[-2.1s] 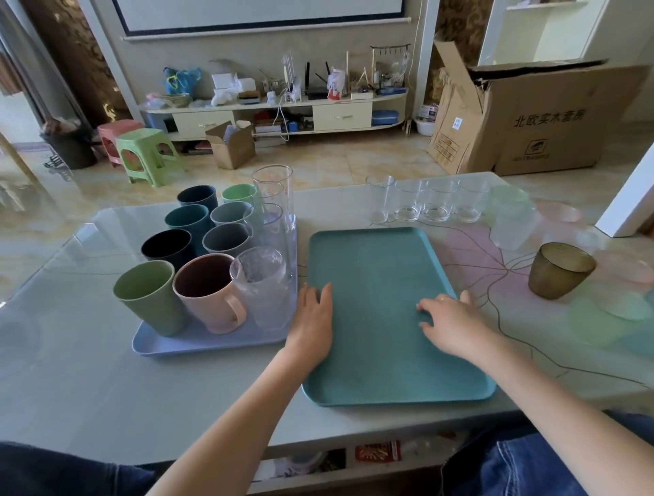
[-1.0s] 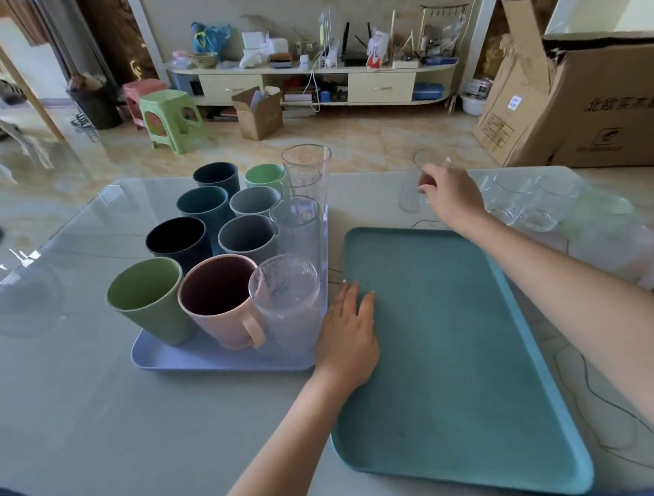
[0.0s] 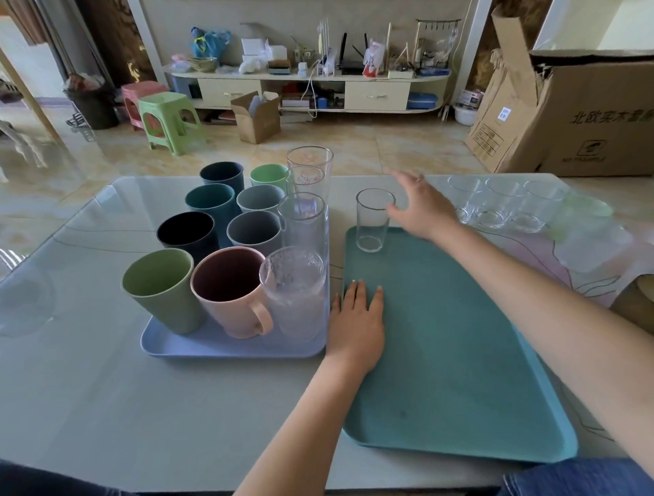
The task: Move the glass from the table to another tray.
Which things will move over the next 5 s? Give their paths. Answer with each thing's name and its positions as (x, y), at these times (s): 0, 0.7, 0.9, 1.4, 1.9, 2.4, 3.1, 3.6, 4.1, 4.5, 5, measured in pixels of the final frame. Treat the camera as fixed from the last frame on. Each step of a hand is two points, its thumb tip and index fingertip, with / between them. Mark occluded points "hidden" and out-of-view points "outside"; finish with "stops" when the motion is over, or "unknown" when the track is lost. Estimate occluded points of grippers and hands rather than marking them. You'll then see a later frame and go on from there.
clear glass tumbler: (462, 199) (450, 202) (452, 202) (392, 265) (373, 261) (384, 249) stops
clear glass tumbler: (498, 202) (498, 202) (498, 202) (498, 202) (498, 202) (498, 202) (502, 201) (437, 298) (371, 299) (382, 275) (382, 275)
left hand: (369, 311)/(375, 280) (374, 307)/(378, 280) (372, 308)/(379, 280) (362, 334)/(368, 297) (366, 330)/(372, 299) (370, 353)/(377, 344) (368, 342)/(377, 329) (381, 371)/(363, 359) (363, 373)/(363, 361) (360, 376)/(369, 346) (373, 336)/(374, 315)
right hand: (390, 201)/(389, 167) (470, 196)/(460, 199) (469, 208)/(461, 204) (404, 268)/(396, 267) (384, 260)/(376, 261) (487, 209)/(491, 196) (513, 213)/(502, 204) (453, 299)/(449, 303) (391, 306)/(382, 308) (427, 263)/(415, 240) (529, 214)/(541, 189)

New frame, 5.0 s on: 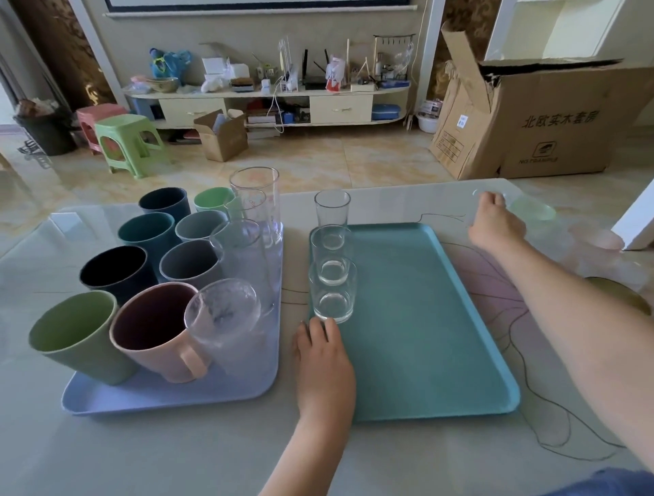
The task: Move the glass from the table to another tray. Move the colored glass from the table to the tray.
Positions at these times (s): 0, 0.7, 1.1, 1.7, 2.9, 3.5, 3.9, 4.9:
clear glass tumbler: (482, 208) (458, 211) (413, 302) (333, 372) hidden hidden hidden (298, 373)
small light green textured glass: (531, 215) (531, 215) (531, 215) (531, 215) (531, 215) hidden hidden (411, 232)
left hand: (326, 366)/(329, 342) (326, 367)/(327, 340) (308, 389)/(311, 327) (311, 399)/(299, 352) (465, 227)/(474, 208) unknown
right hand: (478, 224)/(487, 198) (476, 220)/(466, 219) (425, 313)/(422, 316) (339, 389)/(332, 379) (499, 365)/(491, 371) unknown

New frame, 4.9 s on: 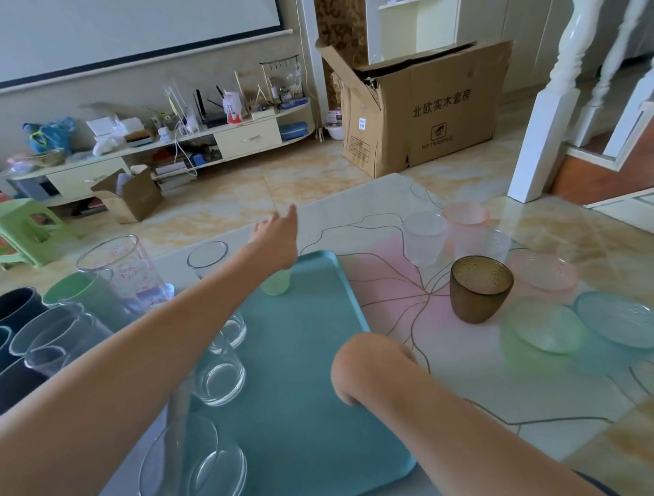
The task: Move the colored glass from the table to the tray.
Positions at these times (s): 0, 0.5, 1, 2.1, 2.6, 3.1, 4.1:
frosted white textured glass: (424, 238) (432, 246) (319, 252) (263, 303) stops
pink textured glass: (464, 223) (464, 223) (464, 223) (464, 223) (469, 223) (371, 231) (281, 357)
left hand: (277, 251)/(294, 210) (415, 242)/(428, 235) (304, 259)/(304, 259) (315, 248)/(338, 241) (446, 226)/(461, 220) (365, 222)/(364, 223) (254, 367)/(275, 352)

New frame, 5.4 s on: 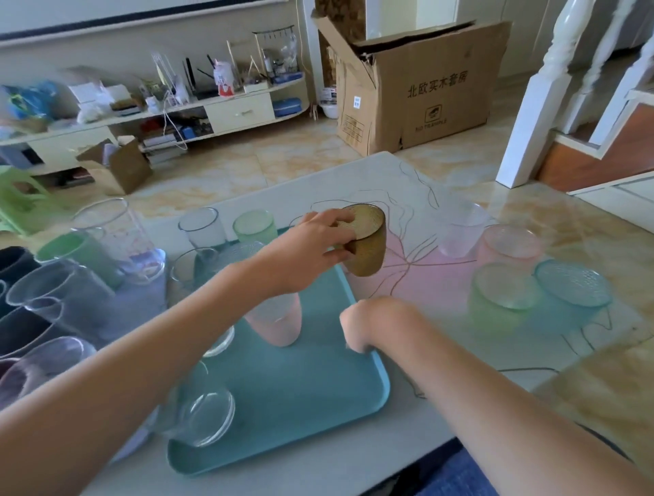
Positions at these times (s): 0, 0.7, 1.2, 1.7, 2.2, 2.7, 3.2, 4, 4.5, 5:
dark amber textured glass: (363, 239) (277, 375) stops
pale lavender textured glass: (461, 228) (461, 228) (461, 228) (430, 223) (395, 218) (302, 225) (291, 224) stops
pink textured glass: (509, 248) (509, 248) (509, 248) (466, 239) (419, 231) (368, 221) (348, 236) (305, 270) (318, 270) (304, 270)
light green textured glass: (502, 298) (502, 298) (502, 298) (502, 298) (502, 298) (502, 298) (502, 298) (502, 298) (502, 298) (519, 308)
left hand: (347, 251)/(349, 248) (262, 402)/(264, 386) (281, 291)/(301, 298) (461, 222)/(475, 212) (387, 207)/(384, 209) (296, 215)/(299, 224) (345, 241)/(350, 221) (301, 267)/(297, 258) (332, 249)/(327, 239) (507, 313)/(506, 298)
right hand: (356, 337)/(360, 333) (356, 344)/(365, 342) (375, 246)/(369, 255) (478, 225)/(481, 212) (479, 240)/(459, 230) (379, 223)/(361, 228) (356, 239)/(345, 254) (380, 241)/(362, 248) (411, 246)/(398, 249) (578, 281)/(568, 286)

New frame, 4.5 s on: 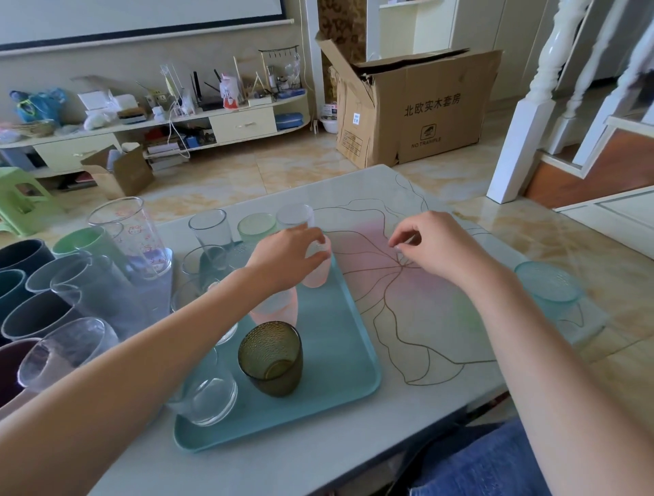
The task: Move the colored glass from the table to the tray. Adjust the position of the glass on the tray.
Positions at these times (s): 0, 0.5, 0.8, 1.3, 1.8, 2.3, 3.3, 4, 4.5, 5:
teal tray: (307, 332) (307, 332) (307, 332) (307, 332) (307, 332) (307, 332) (274, 329) (312, 308) (320, 292) (321, 297)
light green textured glass: (468, 312) (494, 300) (437, 279) (329, 290) (332, 289) (377, 266) stops
blue textured glass: (548, 288) (548, 288) (526, 298) (517, 298) (428, 274) (341, 342) (379, 318) stops
left hand: (330, 247)/(325, 238) (485, 307)/(486, 294) (435, 285)/(428, 281) (333, 297)/(327, 285) (313, 298)/(319, 269) (184, 316)/(210, 295) (165, 432)/(160, 460) (205, 394)/(212, 384) (220, 344)/(223, 358) (211, 283)/(223, 282)
right hand: (400, 245)/(389, 247) (546, 278)/(537, 281) (529, 301)/(521, 293) (524, 300)/(515, 298) (438, 277)/(434, 279) (358, 364)/(349, 353) (367, 341)/(376, 359) (398, 353)/(413, 367) (401, 328)/(405, 340) (417, 246)/(406, 256)

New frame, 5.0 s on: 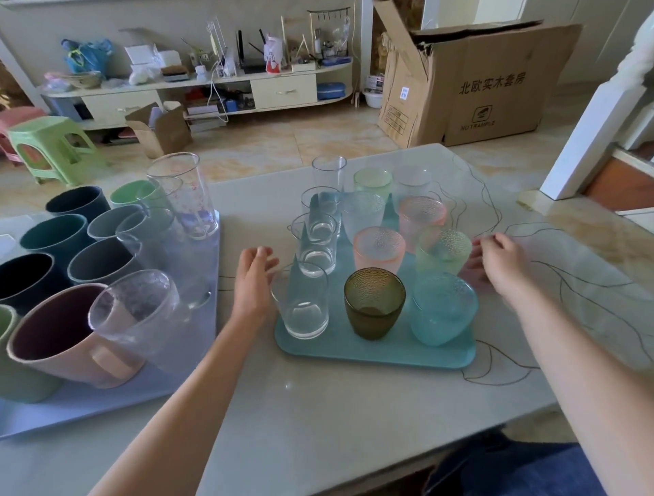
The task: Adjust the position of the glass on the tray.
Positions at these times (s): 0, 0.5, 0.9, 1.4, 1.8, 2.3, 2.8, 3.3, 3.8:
clear glass tumbler: (322, 213) (322, 213) (322, 213) (325, 215) (330, 213) stops
clear glass tumbler: (315, 243) (315, 243) (315, 243) (312, 247) (316, 247) (319, 247) (323, 249) stops
clear glass tumbler: (301, 300) (301, 300) (301, 300) (301, 300) (304, 303) (305, 307) (309, 313) (313, 309) (319, 304)
frosted white textured glass: (363, 213) (363, 213) (363, 213) (363, 213) (373, 213) (375, 212) stops
dark amber textured glass: (374, 303) (374, 303) (374, 303) (374, 303) (370, 307) (370, 310) (374, 297) (371, 289) (372, 284)
light green textured glass: (441, 254) (441, 254) (441, 254) (437, 255) (432, 257) (433, 257) (434, 253) (431, 253) (424, 248)
blue textured glass: (442, 309) (442, 309) (442, 309) (442, 309) (441, 314) (442, 319) (443, 308) (439, 310) (431, 299)
left hand: (263, 250)/(274, 251) (281, 189)/(291, 185) (312, 184)/(325, 181) (313, 187)/(317, 178) (320, 186)/(324, 178) (322, 187)/(324, 177) (324, 186)/(325, 182) (316, 188)/(345, 195) (307, 209)/(303, 198)
right hand: (485, 236)/(472, 246) (478, 179)/(453, 185) (445, 175)/(429, 180) (436, 175)/(421, 177) (436, 173)/(420, 175) (441, 176)/(420, 176) (442, 175)/(421, 177) (447, 176)/(428, 178) (409, 209)/(392, 200)

